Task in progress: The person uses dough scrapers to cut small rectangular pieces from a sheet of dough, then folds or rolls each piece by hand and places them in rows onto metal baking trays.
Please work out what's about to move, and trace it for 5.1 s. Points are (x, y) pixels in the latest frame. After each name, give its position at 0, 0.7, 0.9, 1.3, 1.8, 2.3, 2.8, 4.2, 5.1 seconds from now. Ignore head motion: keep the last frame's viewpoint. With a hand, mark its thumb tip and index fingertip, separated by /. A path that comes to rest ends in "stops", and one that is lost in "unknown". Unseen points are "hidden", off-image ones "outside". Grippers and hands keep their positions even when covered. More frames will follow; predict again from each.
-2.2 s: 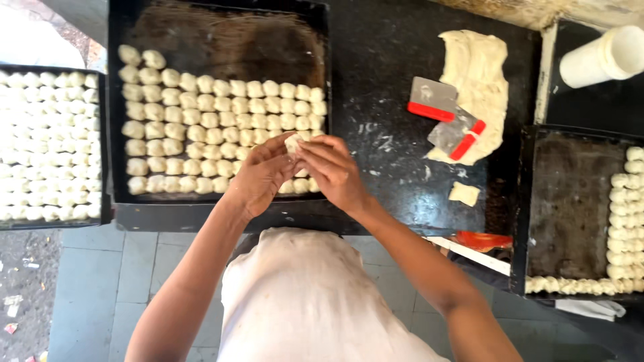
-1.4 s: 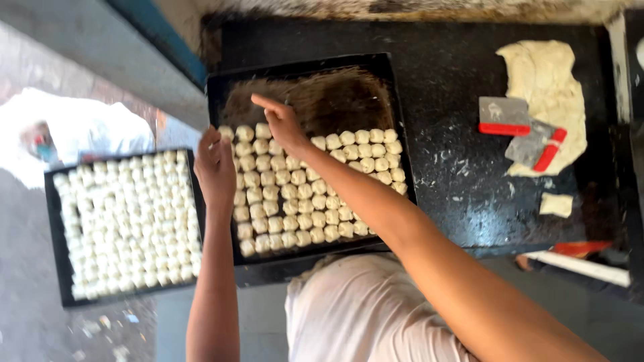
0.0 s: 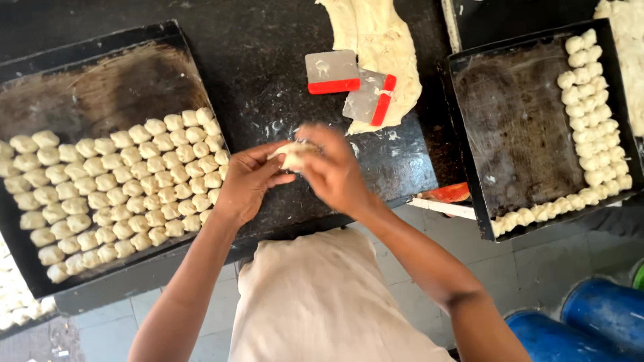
long dough strip: hidden hidden hidden hidden hidden hidden hidden (330, 28) (356, 159)
small dough piece: (295, 155) (273, 157) (258, 152) (234, 159) (199, 153) (89, 126) stops
left hand: (280, 157)/(288, 139) (260, 163)/(260, 154) (250, 157)/(244, 136) (224, 166)/(225, 151) (135, 191)/(147, 159) outside (106, 150)/(85, 125) (290, 137)/(297, 136) (345, 180)/(348, 151)
right hand: (295, 166)/(293, 136) (284, 174)/(286, 142) (263, 167)/(257, 147) (247, 203)/(246, 196) (142, 179)/(138, 146) (63, 120)/(49, 97) (295, 123)/(293, 115) (323, 49)/(332, 38) (375, 151)/(368, 139)

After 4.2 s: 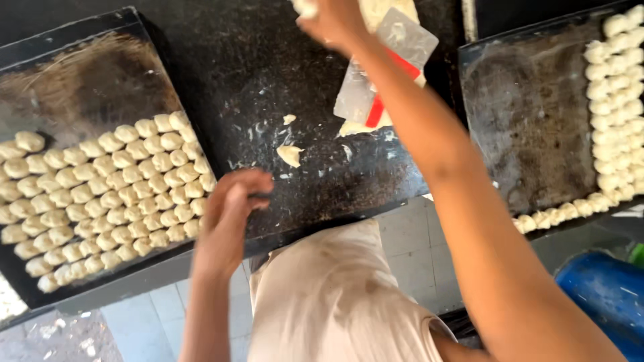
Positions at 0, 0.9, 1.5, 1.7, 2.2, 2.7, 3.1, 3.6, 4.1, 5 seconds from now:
steel scraper with dough-smeared red handle: (361, 97) (361, 97) (361, 97) (361, 97) (361, 97) (361, 97) (361, 97) (361, 97) (369, 84) (334, 170)
long dough strip: (305, 7) (338, 184) (362, 173) (361, 168) (364, 181) (367, 167) (381, 150) (362, 162) (356, 167) (370, 160)
left hand: (240, 184)/(255, 169) (319, 207)/(325, 168) (330, 190)/(334, 171) (329, 188)/(332, 167) (332, 184)/(337, 165) (332, 179)/(334, 163) (326, 164)/(327, 154) (280, 181)/(279, 169) (276, 182)/(281, 171) (266, 169)/(264, 154)
right hand: (297, 35)/(309, 20) (356, 169)/(350, 151) (341, 195)/(336, 185) (334, 192)/(334, 181) (427, 221)/(454, 209) (380, 166)/(406, 146) (431, 153)/(456, 132) (317, 212)/(322, 173) (370, 78)/(402, 48) (331, 166)/(349, 147)

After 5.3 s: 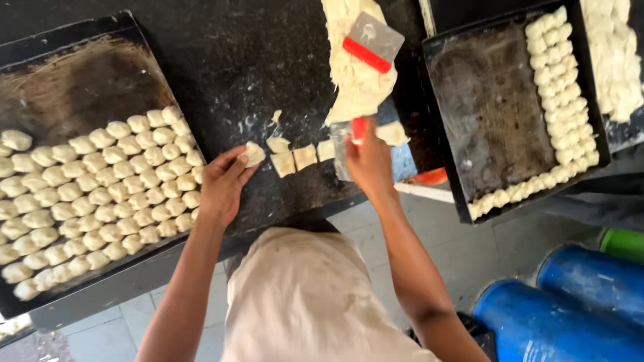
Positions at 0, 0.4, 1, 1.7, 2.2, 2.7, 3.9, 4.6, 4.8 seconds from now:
steel scraper with dough-smeared red handle: (348, 149) (386, 125) (327, 87) stops
small dough piece: (253, 154) (280, 138) (269, 144) (216, 181) (121, 202) (76, 194) hidden (38, 135) (38, 135)
left hand: (243, 155)/(247, 146) (273, 151)/(270, 132) (259, 153)/(255, 138) (198, 173)/(195, 161) (113, 209)/(104, 199) (71, 204)/(91, 181) (95, 140)/(91, 113) (279, 169)/(283, 148) (279, 170)/(284, 152)
right hand: (342, 132)/(360, 107) (394, 107)/(411, 98) (284, 169)/(275, 152) (232, 191)/(234, 182) (128, 216)/(114, 200) (88, 217)/(61, 210) (284, 180)/(279, 165) (283, 174)/(282, 155) (293, 174)/(293, 157)

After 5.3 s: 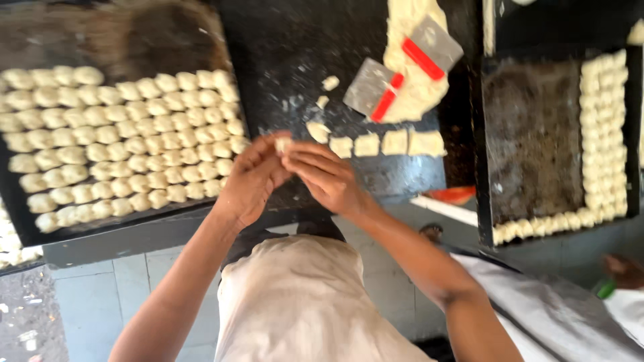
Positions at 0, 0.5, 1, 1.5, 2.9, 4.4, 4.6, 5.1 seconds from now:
small dough piece: (283, 146) (106, 79) (116, 75) (125, 71) stops
small dough piece: (341, 147) (341, 147) (341, 147) (288, 123) (301, 131) (150, 105) (160, 84) (153, 74)
left hand: (282, 157)/(287, 134) (53, 122)/outside (99, 71)/(95, 59) (281, 123)/(292, 111) (295, 140)/(311, 128) (31, 152)/(40, 149) (50, 158)/(57, 149) (146, 77)/(146, 62)
right hand: (297, 166)/(288, 152) (119, 97)/(103, 76) (260, 136)/(248, 117) (316, 130)/(320, 108) (312, 135)/(314, 113) (125, 116)/(129, 96) (126, 61)/(134, 52) (308, 151)/(309, 136)

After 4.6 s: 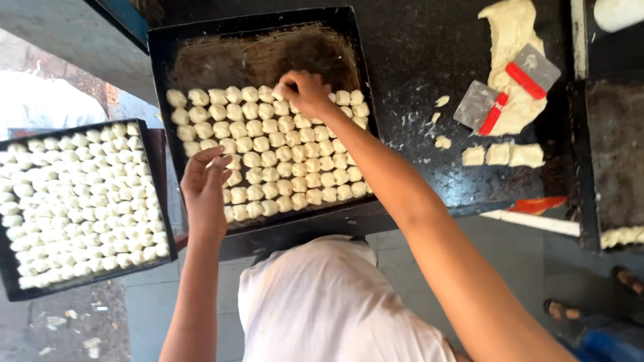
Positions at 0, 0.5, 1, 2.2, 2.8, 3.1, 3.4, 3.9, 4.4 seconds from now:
small dough piece: (281, 92) (276, 83) (272, 74) stops
small dough piece: (473, 156) (473, 156) (412, 126) (444, 124) (392, 138) hidden hidden hidden (288, 72)
small dough piece: (498, 154) (498, 154) (498, 154) (498, 154) (498, 154) (498, 154) (498, 154) (490, 123) (452, 116)
left hand: (221, 160)/(222, 152) (268, 86)/(269, 72) (409, 127)/(413, 120) (447, 129)/(436, 121) (390, 143)/(399, 120) (304, 104)/(294, 81) (270, 71)/(264, 61) (339, 85)/(344, 56) (446, 119)/(451, 110)
right hand: (279, 72)/(281, 64) (417, 145)/(417, 132) (436, 130)/(444, 112) (458, 129)/(452, 118) (403, 134)/(403, 97) (332, 124)/(324, 97) (312, 63)/(301, 46) (491, 129)/(492, 116) (467, 127)/(475, 107)

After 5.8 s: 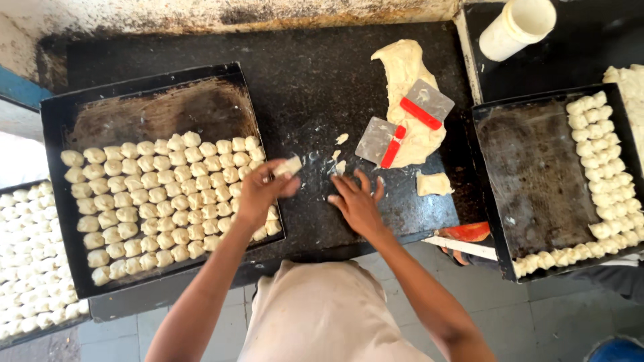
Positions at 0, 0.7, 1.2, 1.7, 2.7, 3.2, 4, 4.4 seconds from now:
small dough piece: (288, 167) (261, 195) (223, 188) (195, 169) (205, 147) (209, 137) hidden hidden
larger rectangular dough piece: (434, 184) (434, 184) (434, 184) (434, 184) (434, 184) (348, 184) (355, 194) (356, 201)
left hand: (288, 176)/(286, 164) (261, 205)/(257, 179) (223, 194)/(237, 175) (187, 169)/(188, 150) (188, 136)/(188, 128) (334, 187)/(338, 182) (334, 208)/(333, 203) (334, 206)/(330, 199)
right hand: (332, 198)/(335, 176) (267, 215)/(259, 205) (231, 197)/(218, 188) (218, 178)/(216, 162) (323, 173)/(322, 167) (364, 202)/(368, 192) (398, 178)/(400, 165) (395, 159)/(378, 144)

